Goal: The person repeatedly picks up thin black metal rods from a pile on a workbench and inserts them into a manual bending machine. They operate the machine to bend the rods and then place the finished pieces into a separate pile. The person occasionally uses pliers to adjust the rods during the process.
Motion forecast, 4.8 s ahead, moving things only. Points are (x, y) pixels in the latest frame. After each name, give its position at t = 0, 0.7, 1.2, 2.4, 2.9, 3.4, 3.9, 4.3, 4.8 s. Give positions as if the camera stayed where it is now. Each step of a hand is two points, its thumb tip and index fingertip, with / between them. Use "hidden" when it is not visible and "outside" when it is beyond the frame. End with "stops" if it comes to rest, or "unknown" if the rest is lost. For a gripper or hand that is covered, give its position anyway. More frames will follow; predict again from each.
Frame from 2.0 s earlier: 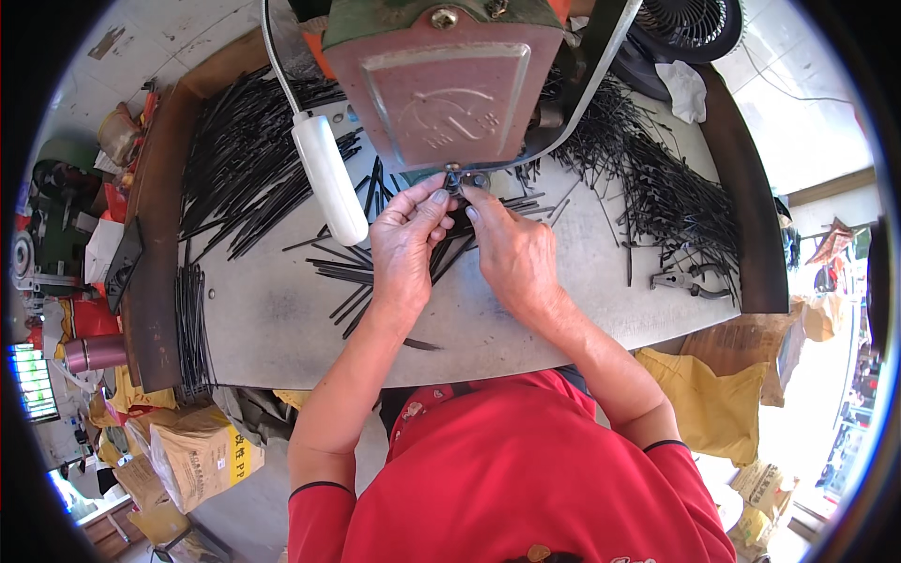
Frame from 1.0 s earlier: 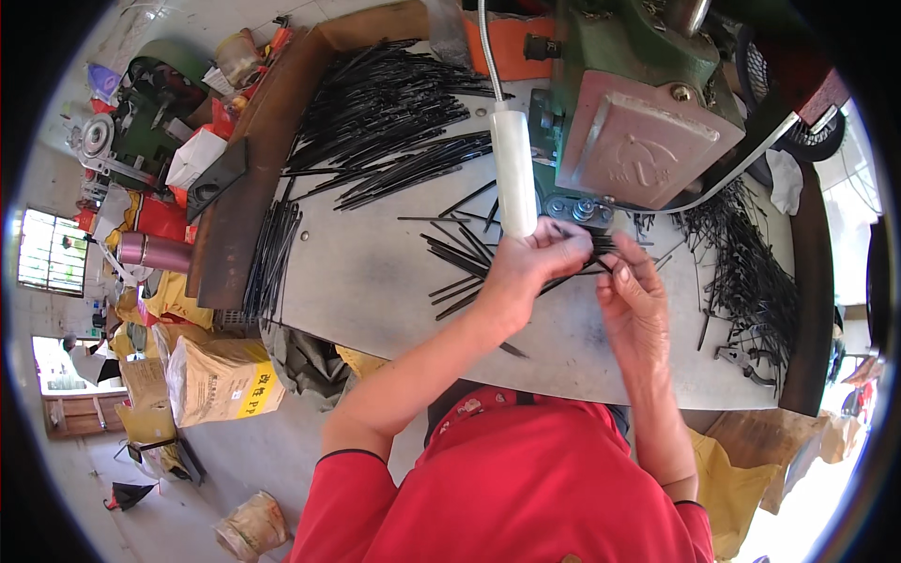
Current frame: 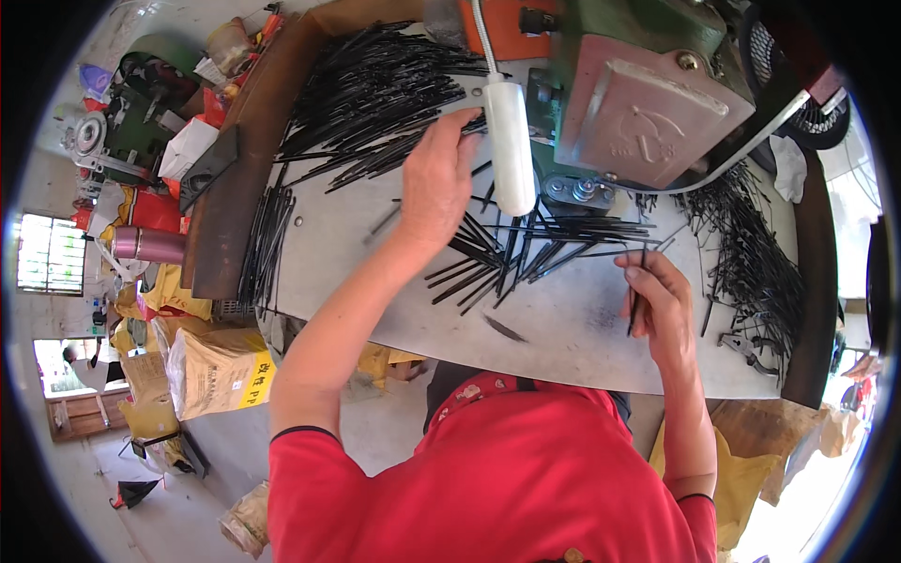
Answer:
short black metal rod with wire link: (636, 291) (596, 234) stops
long black metal rib: (422, 183) (539, 252) (543, 251) (549, 255) (543, 263) (535, 262) stops
left hand: (474, 146)/(477, 133) (566, 198)/(565, 181) (568, 197)/(566, 182) (568, 202)/(569, 184) (570, 197)/(568, 188) (574, 199)/(562, 187) (568, 204)/(562, 188) stops
right hand: (632, 268)/(618, 265) (595, 212)/(587, 208) (595, 214)/(587, 208) (590, 213)/(585, 204) (592, 206)/(586, 213) (594, 209)/(593, 219) (589, 219)/(587, 228) (599, 213)/(590, 216) (597, 208)/(587, 215)

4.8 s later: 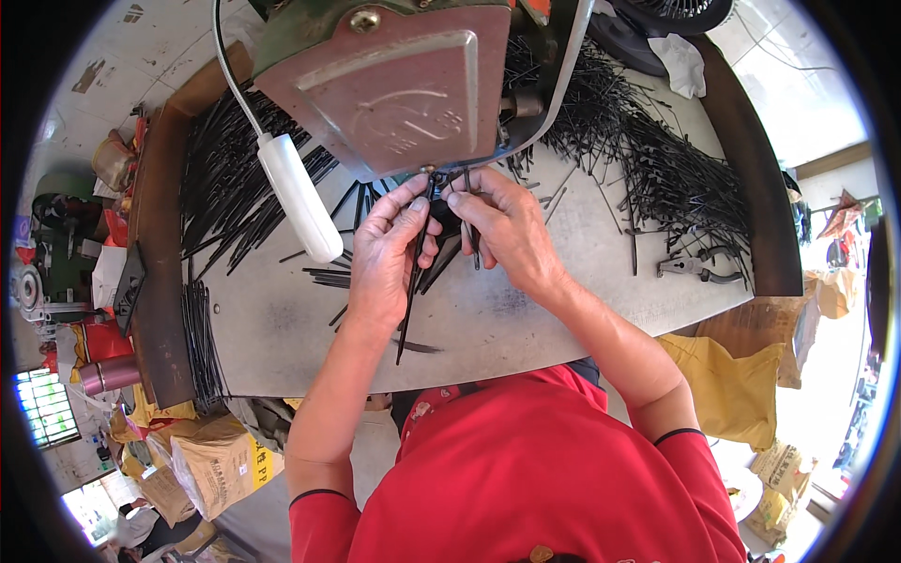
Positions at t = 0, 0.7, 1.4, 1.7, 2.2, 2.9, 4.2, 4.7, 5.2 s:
short black metal rod with wire link: (472, 221) (470, 220) (455, 215) (447, 236) (448, 236) (490, 208) (479, 176) (489, 174) (450, 171)
long black metal rib: (414, 269) (419, 269) (392, 268) (425, 288) (412, 285) (420, 253) (388, 197) (388, 196) (391, 180)
left hand: (423, 202)/(426, 182) (425, 203)/(426, 182) (410, 205)/(405, 186) (421, 257)/(413, 236) (415, 268)/(404, 237) (417, 254)/(414, 223) (388, 196)/(379, 196) (392, 189)/(385, 188) (351, 189)/(360, 181)
right hand: (459, 196)/(456, 205) (459, 196)/(453, 203) (454, 190)/(449, 195) (428, 220)/(428, 212) (431, 230)/(429, 214) (486, 204)/(481, 206) (513, 169)/(498, 171) (514, 152)/(491, 162) (535, 178)/(524, 178)

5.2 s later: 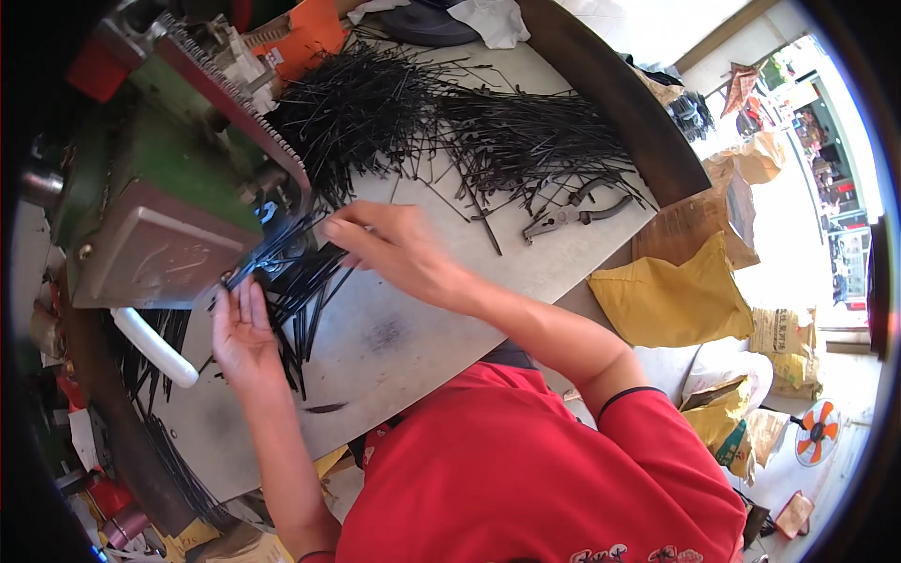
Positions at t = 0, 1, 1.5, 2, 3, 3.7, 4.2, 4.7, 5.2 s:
short black metal rod with wire link: (293, 236) (303, 362) (303, 362) (305, 365) (337, 372) (343, 347) stops
long black metal rib: (246, 270) (290, 331) (291, 331) (293, 334) (324, 336) (328, 315) stops
left hand: (217, 295)/(223, 283) (262, 279)/(263, 273) (269, 269)/(269, 261) (269, 267)/(268, 260) (284, 287)/(279, 299) (273, 267)/(267, 278) (272, 272)/(266, 281) (274, 275)/(266, 285) (281, 272)/(272, 284)
right hand: (344, 219)/(342, 221) (291, 278)/(294, 276) (289, 259)/(298, 268) (287, 259)/(290, 268) (303, 277)/(301, 284) (291, 260)/(287, 271) (290, 263)/(288, 278) (288, 267)/(285, 280) (299, 264)/(294, 278)

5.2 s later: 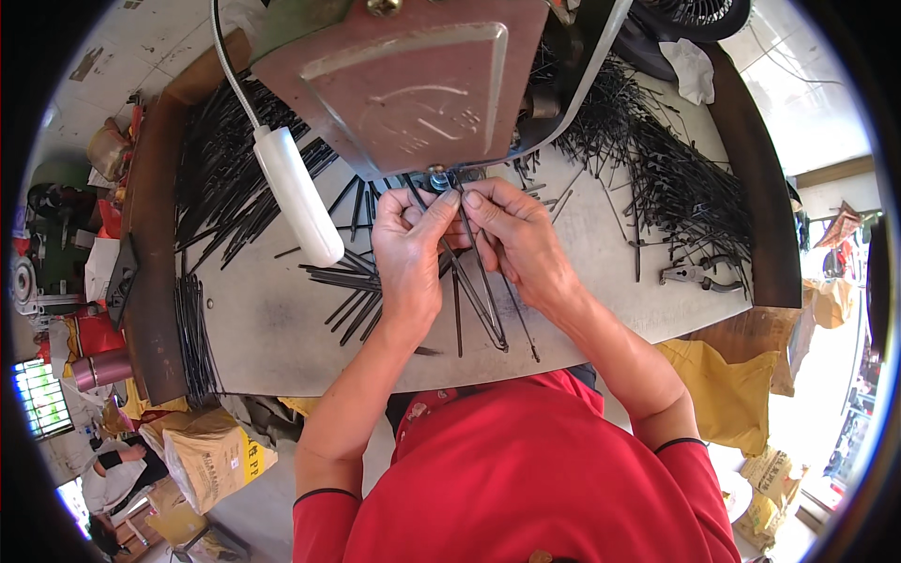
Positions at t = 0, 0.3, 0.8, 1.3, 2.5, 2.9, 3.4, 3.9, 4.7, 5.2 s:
short black metal rod with wire link: (479, 304) (474, 303) (460, 317) (270, 379) hidden hidden hidden hidden hidden hidden
long black metal rib: (479, 263) (474, 262) (465, 278) (260, 336) hidden hidden hidden hidden hidden hidden
long thin black wire rod: (504, 276) (499, 276) (497, 281) (272, 346) hidden hidden hidden hidden hidden hidden
short thin wire rod: hidden hidden hidden hidden (567, 225) (545, 228) (586, 212) (472, 198) (467, 194) (464, 194)
short black metal rod: hidden hidden hidden hidden (508, 239) (526, 262) (542, 252) (421, 211) stops
left hand: (451, 195)/(429, 201) (445, 195)/(426, 201) (440, 194)/(420, 198) (250, 286)/(236, 274) (489, 258)/(480, 258) (467, 291)/(460, 282) (529, 256)/(524, 245) (425, 198)/(421, 177) (429, 199)/(429, 179) (432, 197)/(431, 176)
right hand: (475, 197)/(457, 207) (466, 198)/(451, 209) (459, 195)/(445, 210) (519, 237)/(521, 236) (574, 232)/(564, 227) (557, 238)/(544, 232) (588, 222)/(574, 214) (473, 211)/(475, 197) stops

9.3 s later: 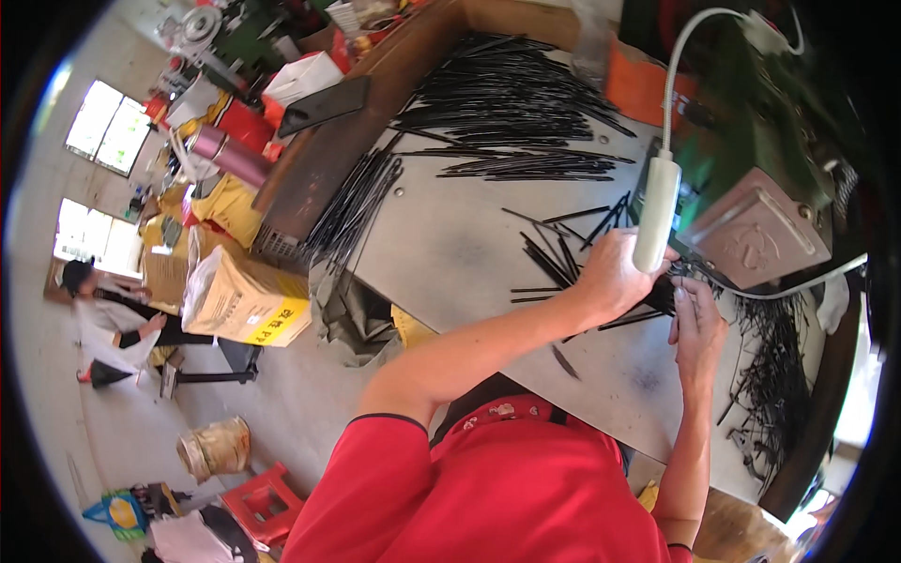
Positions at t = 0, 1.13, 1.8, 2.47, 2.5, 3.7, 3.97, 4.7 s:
short thin wire rod: (681, 283) (690, 367) (681, 302) (677, 276) stops
short black metal rod: (662, 273) (690, 377) (679, 328) (672, 305) stops
long black metal rib: hidden (533, 171) (611, 286) (619, 306) (619, 306) (626, 313) (630, 315) (622, 324)
left hand: (666, 264)/(667, 255) (564, 184)/(567, 178) (630, 236)/(630, 218) (657, 266)/(659, 248) (657, 266)/(659, 248) (662, 272)/(661, 252) (662, 274)/(661, 252) (641, 293)/(639, 279)
right hand: (681, 294)/(677, 286) (685, 369)/(712, 336) (686, 317)/(674, 309) (680, 291)/(670, 282) (681, 290)/(670, 281) (676, 288)/(670, 281) (677, 284)/(670, 280) (675, 279)/(664, 280)

